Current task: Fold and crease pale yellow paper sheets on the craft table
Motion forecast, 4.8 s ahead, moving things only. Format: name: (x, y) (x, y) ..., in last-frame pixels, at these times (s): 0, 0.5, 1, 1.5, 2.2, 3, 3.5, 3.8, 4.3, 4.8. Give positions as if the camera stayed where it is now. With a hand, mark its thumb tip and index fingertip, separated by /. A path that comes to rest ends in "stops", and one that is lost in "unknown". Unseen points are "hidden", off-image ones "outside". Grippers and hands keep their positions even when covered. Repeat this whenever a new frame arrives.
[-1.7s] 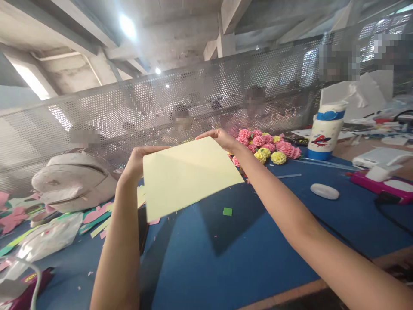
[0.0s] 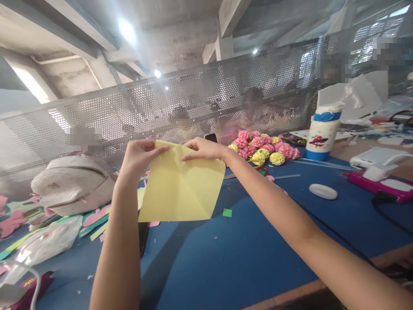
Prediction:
pale yellow creased paper sheet: (183, 183) (184, 183) (184, 182) (184, 182) (182, 183) (179, 181) (174, 181) (173, 181) (172, 179) (171, 177)
left hand: (169, 148)/(169, 147) (169, 147)/(169, 148) (169, 146)/(169, 142) (168, 146)/(167, 146) (173, 147)/(171, 147) (169, 142)/(166, 148) (165, 142)/(160, 147) (159, 140)/(155, 146) (154, 141)/(150, 146) (151, 141)/(147, 148)
right hand: (180, 162)/(182, 161) (179, 151)/(179, 149) (180, 152)/(179, 150) (177, 148)/(179, 149) (174, 150)/(177, 151) (174, 148)/(177, 149) (176, 148)/(179, 149) (177, 147)/(181, 149) (181, 147)/(186, 149) (191, 142)/(195, 144)

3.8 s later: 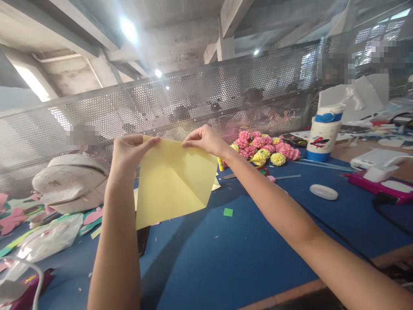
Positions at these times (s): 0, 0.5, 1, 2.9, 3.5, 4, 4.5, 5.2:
pale yellow creased paper sheet: (175, 180) (174, 178) (173, 176) (204, 168) (202, 170) (200, 184) (198, 187) (213, 203)
left hand: (161, 139)/(157, 145) (156, 140)/(153, 145) (153, 139)/(149, 146) (173, 156)/(172, 161) (189, 155)/(186, 165) (189, 157)/(182, 170) (187, 164)/(181, 175) unknown
right hand: (180, 146)/(183, 148) (183, 146)/(188, 148) (193, 141)/(197, 143) (214, 128)/(214, 128) (199, 136)/(198, 137) (186, 154)/(186, 155) (204, 144)/(205, 146) (201, 162)/(204, 164)

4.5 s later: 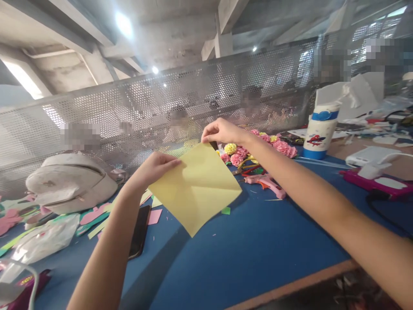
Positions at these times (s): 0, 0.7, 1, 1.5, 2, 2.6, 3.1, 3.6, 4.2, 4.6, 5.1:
pale yellow creased paper sheet: (196, 185) (211, 201) (219, 200) (232, 193) (228, 242) (247, 240) (255, 252) (259, 261) stops
right hand: (202, 142)/(203, 144) (199, 160)/(201, 163) (208, 159)/(211, 163) (206, 165)/(207, 172) (205, 172)/(206, 179) (209, 196)/(210, 186) (229, 216)/(221, 201) (218, 223)/(220, 225) (219, 226)/(221, 231) (219, 227)/(221, 231) (215, 226)/(219, 230)

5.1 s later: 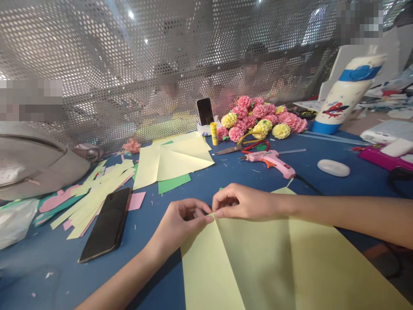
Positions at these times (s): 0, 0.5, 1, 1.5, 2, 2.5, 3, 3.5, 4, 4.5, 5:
pale yellow creased paper sheet: (274, 265) (275, 265) (272, 264) (268, 266) (269, 268) (252, 256) (248, 260) (249, 260) (252, 268) stops
left hand: (218, 221)/(212, 216) (217, 219)/(213, 223) (216, 226)/(209, 224) (212, 220)/(198, 227) (213, 221)/(204, 223) (195, 203)/(186, 207) (185, 201)/(180, 206) (186, 201)/(179, 205) (174, 220)/(181, 205) (171, 224)/(186, 210) (171, 223)/(184, 211)
right hand: (214, 218)/(218, 220) (216, 222)/(220, 227) (214, 217)/(219, 220) (213, 213)/(223, 216) (212, 212)/(220, 215) (215, 211)/(202, 188) (215, 235)/(202, 197) (215, 234)/(202, 197) (228, 270)/(206, 223) (227, 267)/(204, 224) (233, 265)/(206, 236)

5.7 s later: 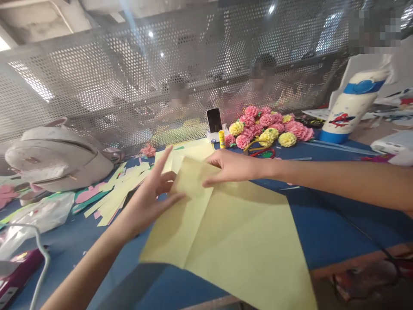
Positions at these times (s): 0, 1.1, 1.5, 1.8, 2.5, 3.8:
pale yellow creased paper sheet: (232, 237) (223, 233) (228, 242) (230, 242) (235, 247) (231, 252)
left hand: (184, 192)/(169, 150) (180, 183)/(183, 178) (190, 185)/(199, 189) (192, 187)/(188, 175) (197, 192)/(196, 198) (200, 200)/(199, 210)
right hand: (202, 188)/(198, 178) (255, 157)/(242, 167) (217, 206)/(212, 195) (216, 207)/(225, 203) (208, 195)/(211, 201) (219, 204)/(225, 208)

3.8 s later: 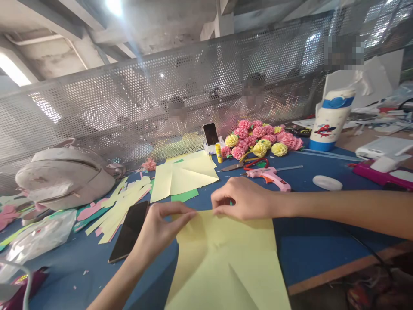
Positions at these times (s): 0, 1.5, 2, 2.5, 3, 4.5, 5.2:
pale yellow creased paper sheet: (227, 260) (229, 248) (228, 250) (228, 252) (226, 253) stops
left hand: (197, 211)/(197, 221) (220, 218)/(218, 213) (219, 213)/(213, 214) (216, 212)/(212, 217) (214, 212)/(210, 216) (217, 216)/(209, 220) (217, 223)/(205, 227)
right hand: (215, 215)/(221, 218) (220, 211)/(223, 212) (216, 213)/(223, 217) (217, 215)/(225, 218) (216, 214)/(224, 218) (213, 217)/(220, 217) (215, 225)/(224, 224)

